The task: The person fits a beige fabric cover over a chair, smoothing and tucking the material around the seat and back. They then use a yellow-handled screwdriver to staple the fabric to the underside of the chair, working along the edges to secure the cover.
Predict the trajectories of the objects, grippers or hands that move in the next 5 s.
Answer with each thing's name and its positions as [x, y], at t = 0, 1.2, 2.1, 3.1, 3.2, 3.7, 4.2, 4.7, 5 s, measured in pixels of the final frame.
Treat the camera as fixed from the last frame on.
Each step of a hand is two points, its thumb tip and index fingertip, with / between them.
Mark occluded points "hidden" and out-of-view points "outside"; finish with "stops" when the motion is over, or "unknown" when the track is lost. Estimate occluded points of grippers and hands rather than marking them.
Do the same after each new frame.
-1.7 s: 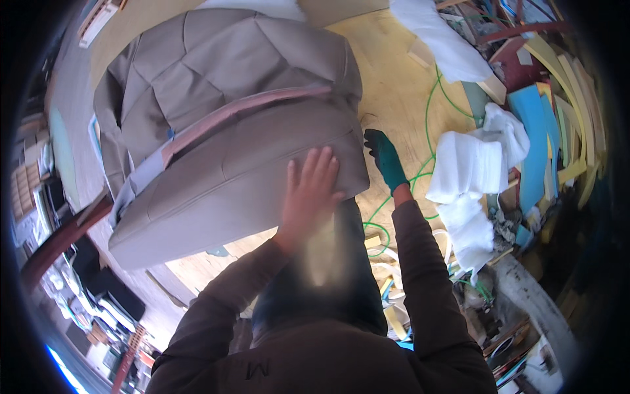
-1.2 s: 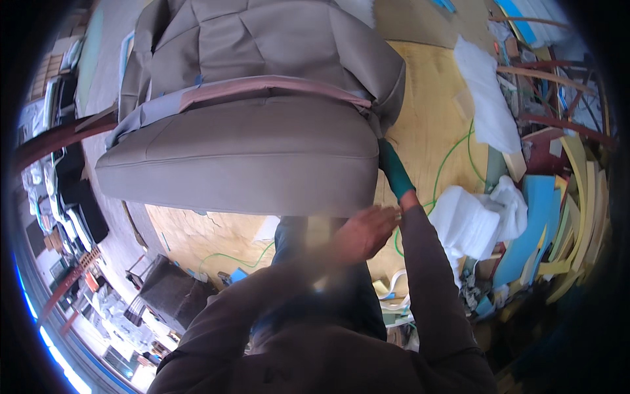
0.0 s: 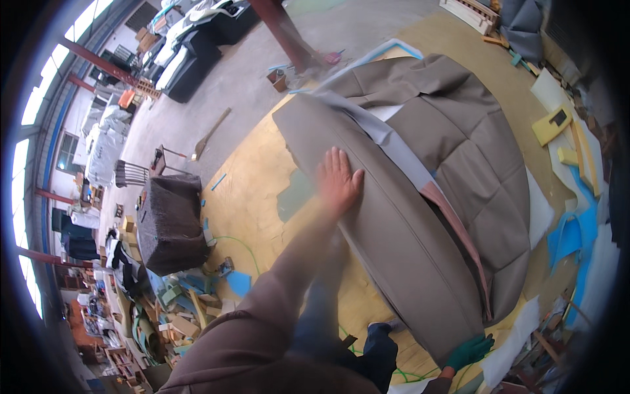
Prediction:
beige upholstery cover: [418, 187] [393, 164] [401, 162] [354, 133] stops
yellow and black screwdriver: hidden hidden hidden [144, 201] [144, 201] [144, 201] [151, 206] [142, 207] [159, 233]
left hand: [360, 175]/[342, 154] [301, 105]/[300, 104] [337, 123]/[336, 120] [235, 273]/[238, 277] [226, 257]/[232, 262] [177, 265]/[181, 265] [243, 184]/[245, 183] [231, 137]/[238, 134] [250, 148]/[256, 146]
right hand: [479, 335]/[489, 332] [373, 195]/[389, 182] [365, 186]/[380, 174] [318, 165]/[324, 161] [293, 173]/[299, 175] [181, 176]/[184, 175] [156, 198]/[153, 199] [147, 210]/[145, 210] [171, 251]/[175, 253]

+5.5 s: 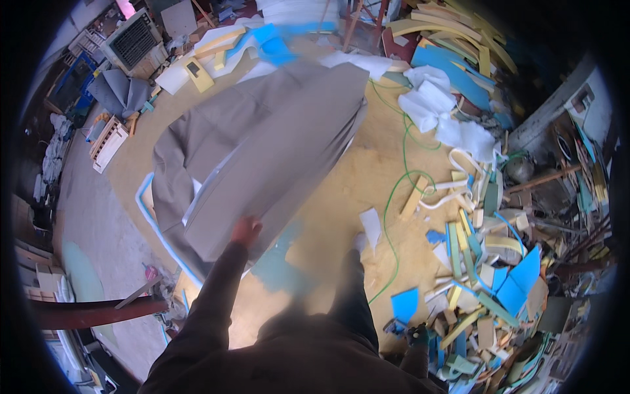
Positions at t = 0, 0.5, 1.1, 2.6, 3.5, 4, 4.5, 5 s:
beige upholstery cover: [251, 158] [261, 144] [269, 120] [264, 136] [248, 125] [261, 140] [260, 139] [270, 152]
yellow and black screwdriver: [420, 288] [414, 133] [334, 65] [322, 78] [263, 134] [262, 120] [264, 117] [269, 126]
blue fabric strap: [244, 140] [244, 140] [244, 140] [244, 140] [244, 140] [244, 140] [246, 124] [252, 131]
left hand: [259, 227]/[257, 224] [275, 235]/[275, 237] [282, 132]/[277, 132] [244, 135]/[245, 132] [289, 122]/[286, 122] [264, 141]/[260, 156] [263, 147]/[262, 145] [276, 143]/[279, 154]
right hand: [412, 319]/[410, 322] [414, 146]/[413, 143] [340, 81]/[341, 73] [332, 83]/[331, 76] [275, 138]/[279, 138] [276, 125]/[277, 126] [276, 119]/[274, 119] [281, 124]/[279, 125]

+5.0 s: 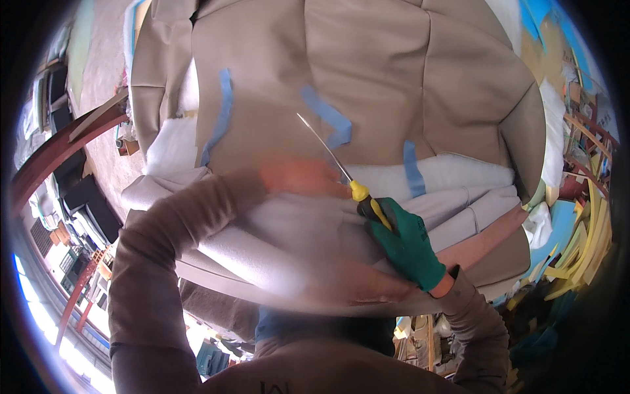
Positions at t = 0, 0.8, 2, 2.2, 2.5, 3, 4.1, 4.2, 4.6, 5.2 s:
beige upholstery cover: [335, 150] [335, 145] [365, 93] [355, 99] [343, 106] [340, 115] [334, 158] stops
yellow and black screwdriver: [359, 191] [382, 153] [352, 188] [349, 187] [351, 188] [352, 189] [411, 108] [409, 110] [418, 151] [386, 147]
blue fabric strap: [337, 125] [335, 112] [353, 88] [353, 88] [353, 88] [353, 88] [321, 115] [321, 115] [322, 111] [323, 109]
left hand: [342, 192]/[331, 191] [339, 148]/[324, 156] outside [288, 24]/[275, 7] [251, 34]/[246, 44] outside [327, 205]/[328, 180] [328, 203]/[328, 178] [334, 186]/[334, 171] [329, 181]/[327, 171]
right hand: [371, 221]/[373, 204] [388, 185]/[385, 176] [368, 213]/[368, 198] [367, 213]/[367, 201] [367, 212]/[367, 196] [371, 212]/[371, 192] [441, 160]/[434, 110] [442, 156]/[435, 110] [464, 137]/[454, 118] [414, 128]/[407, 112]

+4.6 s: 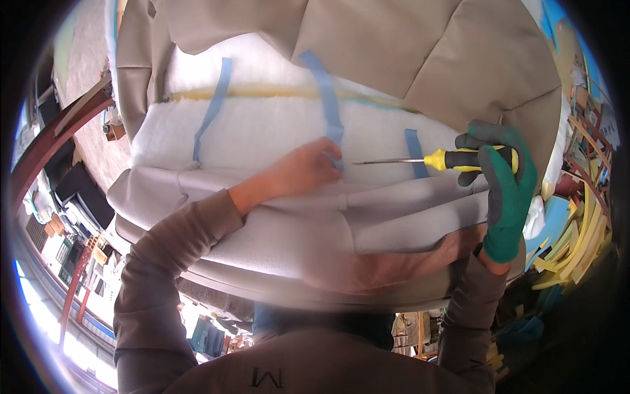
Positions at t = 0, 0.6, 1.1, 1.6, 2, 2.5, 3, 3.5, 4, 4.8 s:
yellow and black screwdriver: [436, 160] [402, 152] [387, 146] [371, 124] [375, 125] [376, 127] [373, 134] [381, 129] [382, 131] [368, 138]
blue fabric strap: [330, 103] [331, 100] [331, 98] [325, 104] [322, 116] [322, 109] [327, 103] [332, 99] stops
left hand: [336, 180]/[336, 162] [331, 172]/[328, 162] [326, 170]/[323, 164] [336, 165]/[341, 167] [326, 175]/[318, 167] [331, 170]/[330, 164] [328, 180]/[324, 175] [324, 188]/[321, 184] [319, 195]/[318, 189] [318, 210]/[313, 203]
right hand: [489, 153]/[479, 127] [436, 135]/[429, 114] [412, 116]/[406, 110] [383, 84]/[376, 91] [389, 83]/[383, 93] [391, 87]/[384, 94] [384, 95]/[383, 102] [402, 93]/[395, 94] [399, 97]/[394, 100] [382, 109]/[382, 112]

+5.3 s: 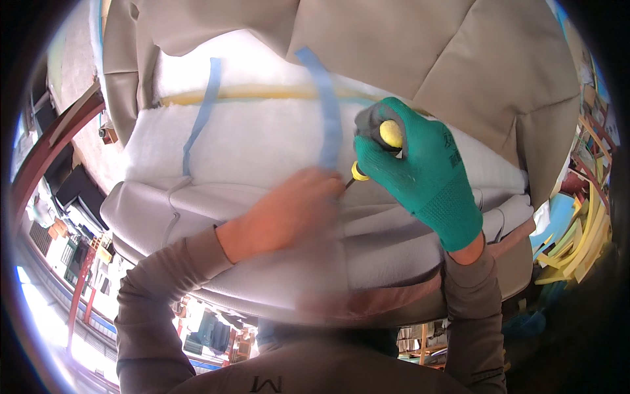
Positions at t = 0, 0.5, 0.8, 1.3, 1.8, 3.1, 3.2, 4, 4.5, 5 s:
yellow and black screwdriver: [360, 170] [381, 186] [378, 190] [395, 193] [410, 189] [380, 192] [404, 193] [413, 196] [407, 196] [405, 193]
blue fabric strap: [331, 107] [328, 127] [326, 132] [327, 131] [328, 130] [329, 127] stops
left hand: [321, 222]/[324, 215] [317, 217]/[316, 212] [321, 228]/[320, 226] [318, 229]/[319, 224] [322, 215]/[332, 205] [318, 218]/[309, 216] [318, 218]/[308, 215] [320, 216]/[316, 212] [315, 218]/[309, 214] [316, 218]/[310, 213]
right hand: [365, 148]/[363, 130] [393, 185]/[381, 140] [400, 202]/[381, 175] [401, 193]/[394, 187] [436, 193]/[426, 183] [399, 199]/[391, 188] [408, 197]/[400, 188] [423, 221]/[422, 208] [420, 208]/[414, 195] [417, 202]/[413, 193]

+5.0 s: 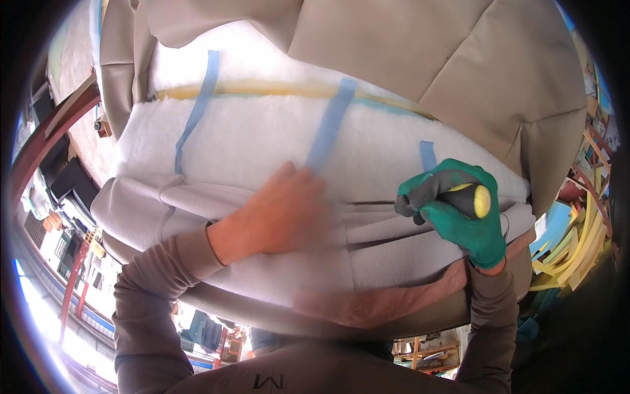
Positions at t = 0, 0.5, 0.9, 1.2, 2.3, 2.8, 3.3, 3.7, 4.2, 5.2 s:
yellow and black screwdriver: [411, 202] [397, 207] [400, 199] [376, 186] [364, 177] [356, 169] [355, 174] [374, 196] [387, 199] [410, 219]
blue fabric strap: [331, 124] [331, 123] [331, 125] [331, 126] [332, 124] [335, 123] [330, 124] [331, 121] [333, 118] [339, 153]
left hand: [313, 223]/[307, 218] [315, 221]/[322, 211] [318, 228]/[313, 225] [318, 230]/[315, 225] [316, 228]/[320, 220] [319, 227]/[320, 221] [319, 228]/[306, 226] [316, 223]/[322, 212] [317, 216]/[331, 200] [313, 231]/[310, 225]
right hand: [424, 212]/[420, 202] [407, 218]/[406, 209] [414, 206]/[413, 196] [386, 172]/[380, 170] [367, 160]/[367, 160] [343, 174]/[351, 173] [351, 160]/[350, 161] [384, 218]/[377, 204] [395, 215]/[389, 203] [424, 243]/[425, 225]

